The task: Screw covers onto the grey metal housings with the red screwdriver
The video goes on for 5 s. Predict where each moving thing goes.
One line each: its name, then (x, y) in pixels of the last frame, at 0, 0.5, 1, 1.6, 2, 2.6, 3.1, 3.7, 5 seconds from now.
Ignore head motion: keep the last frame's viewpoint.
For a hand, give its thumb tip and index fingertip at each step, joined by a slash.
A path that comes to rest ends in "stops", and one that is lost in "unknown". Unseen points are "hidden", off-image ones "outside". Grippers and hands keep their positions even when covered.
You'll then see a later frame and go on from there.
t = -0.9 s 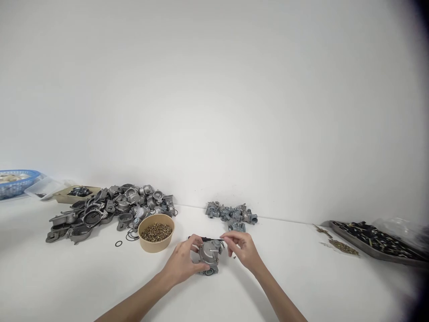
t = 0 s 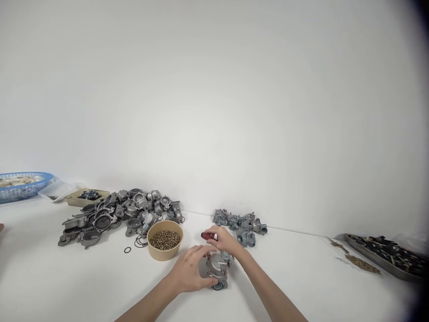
grey metal housing with cover: (217, 270) (220, 272) (227, 271) (224, 269) (224, 270) (222, 268) stops
red screwdriver: (210, 236) (251, 233) (263, 232) (262, 233) (262, 233) (244, 240) (244, 241) (242, 240) (233, 246)
left hand: (217, 285)/(217, 250) (222, 284)/(232, 264) (224, 277)/(228, 277) (224, 277)/(227, 275) (225, 279)/(227, 278) (225, 283)/(227, 273) (225, 283)/(226, 272) (225, 283)/(225, 271) (226, 284)/(224, 265)
right hand: (208, 241)/(203, 238) (252, 222)/(252, 215) (266, 221)/(264, 216) (264, 222)/(263, 216) (264, 223)/(263, 217) (251, 230)/(249, 219) (252, 230)/(250, 219) (249, 232)/(248, 216) (233, 236)/(228, 233)

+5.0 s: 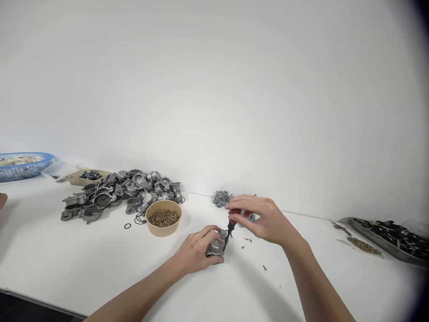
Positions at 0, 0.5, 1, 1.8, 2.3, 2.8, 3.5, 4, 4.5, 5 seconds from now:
left hand: (222, 260)/(221, 243) (222, 262)/(220, 245) (222, 262)/(220, 244) (222, 262)/(221, 245) (223, 262)/(220, 244) (223, 262)/(221, 244) (222, 261)/(220, 244) (222, 263)/(218, 245) (210, 266)/(219, 244) (217, 270)/(217, 245)
right hand: (232, 215)/(227, 212) (231, 215)/(233, 216) (231, 219)/(231, 219) (231, 216)/(223, 208) (234, 214)/(224, 203) (233, 210)/(223, 209) (227, 210)/(240, 218) (227, 214)/(225, 207) (231, 212)/(222, 203) (229, 212)/(226, 204)

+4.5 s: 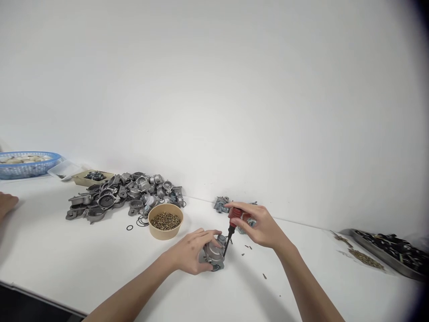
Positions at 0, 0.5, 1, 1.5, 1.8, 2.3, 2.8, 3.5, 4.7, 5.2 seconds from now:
red screwdriver: (233, 226) (233, 225) (235, 216) (222, 228) (221, 228) (221, 228) (220, 228) stops
left hand: (211, 270)/(220, 248) (218, 275)/(218, 249) (210, 272)/(216, 245) (209, 269)/(213, 245) stops
right hand: (234, 217)/(225, 208) (231, 217)/(229, 209) (241, 204)/(236, 192) (226, 216)/(218, 203) (225, 217)/(217, 204) (226, 215)/(217, 203) (227, 216)/(216, 204) (223, 220)/(215, 205) (217, 222)/(212, 208) (220, 221)/(215, 206)

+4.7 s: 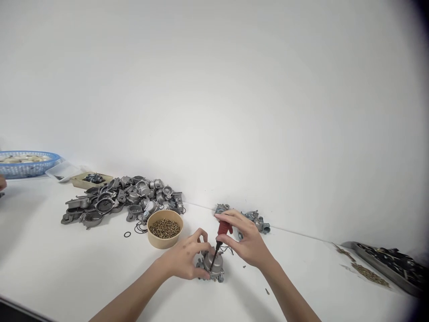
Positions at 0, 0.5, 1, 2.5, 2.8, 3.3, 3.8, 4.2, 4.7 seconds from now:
grey metal housing with cover: (212, 265) (212, 265) (212, 264) (212, 265) (212, 267) (211, 266) (268, 231) stops
left hand: (209, 281)/(213, 256) (210, 282)/(212, 256) (211, 282)/(212, 256) (207, 259)/(207, 252) (204, 260)/(203, 260) (201, 255)/(202, 258) (199, 250)/(208, 251) (199, 263)/(208, 258) (199, 267)/(209, 260)
right hand: (220, 233)/(215, 219) (223, 232)/(218, 217) (222, 230)/(216, 216) (223, 244)/(215, 238) (206, 274)/(204, 251) (205, 273)/(204, 259) (262, 227)/(263, 220) (265, 223)/(267, 222) (264, 228)/(266, 223)

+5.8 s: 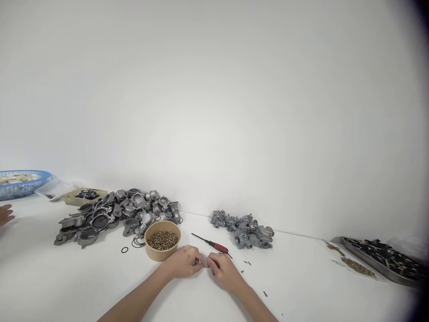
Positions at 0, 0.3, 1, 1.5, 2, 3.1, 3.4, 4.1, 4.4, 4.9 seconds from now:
grey metal housing: hidden hidden (87, 263) (87, 263) (93, 260) (205, 260) (202, 261) stops
grey metal cover: hidden hidden hidden hidden hidden hidden hidden (150, 202) (214, 250) (220, 244)
left hand: (200, 265)/(206, 267) (199, 263)/(204, 267) (200, 266)/(205, 268) (190, 251)/(196, 252) (103, 260)/(99, 248) (209, 264)/(209, 233) (149, 210)/(147, 205) (158, 206)/(155, 203) (212, 261)/(215, 242) (207, 270)/(202, 248)
right hand: (209, 256)/(211, 270) (208, 262)/(208, 271) (210, 264)/(208, 271) (211, 255)/(211, 269) (206, 258)/(207, 271) (208, 263)/(206, 243) (207, 261)/(206, 251) (218, 244)/(217, 233) (211, 254)/(210, 236) (212, 245)/(218, 234)

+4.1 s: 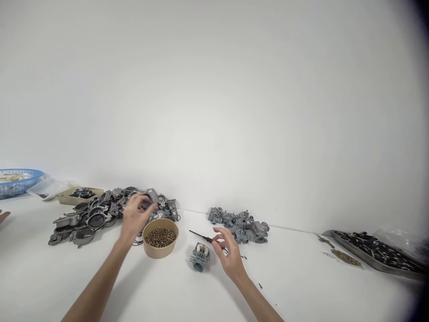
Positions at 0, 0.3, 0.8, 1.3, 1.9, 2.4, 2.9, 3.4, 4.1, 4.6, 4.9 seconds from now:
grey metal cover: (147, 200) (211, 247) (217, 241) (205, 245) (208, 248) (208, 245) (207, 245) (207, 249) stops
left hand: (155, 204)/(151, 201) (209, 256)/(211, 238) (204, 266)/(199, 245) (203, 260)/(206, 248) (203, 266)/(207, 249) (202, 265)/(208, 257) (202, 261)/(208, 256) (201, 262)/(207, 258) (161, 242)/(165, 235) (162, 229)/(166, 230) (164, 225)/(168, 227)
right hand: (215, 240)/(213, 230) (207, 250)/(207, 233) (209, 242)/(215, 231) (208, 253)/(203, 244) (207, 254)/(206, 244) (211, 252)/(210, 247) (209, 253)/(209, 250) (207, 257)/(211, 256) (210, 258)/(205, 241) (217, 246)/(214, 231) (215, 247)/(214, 232)

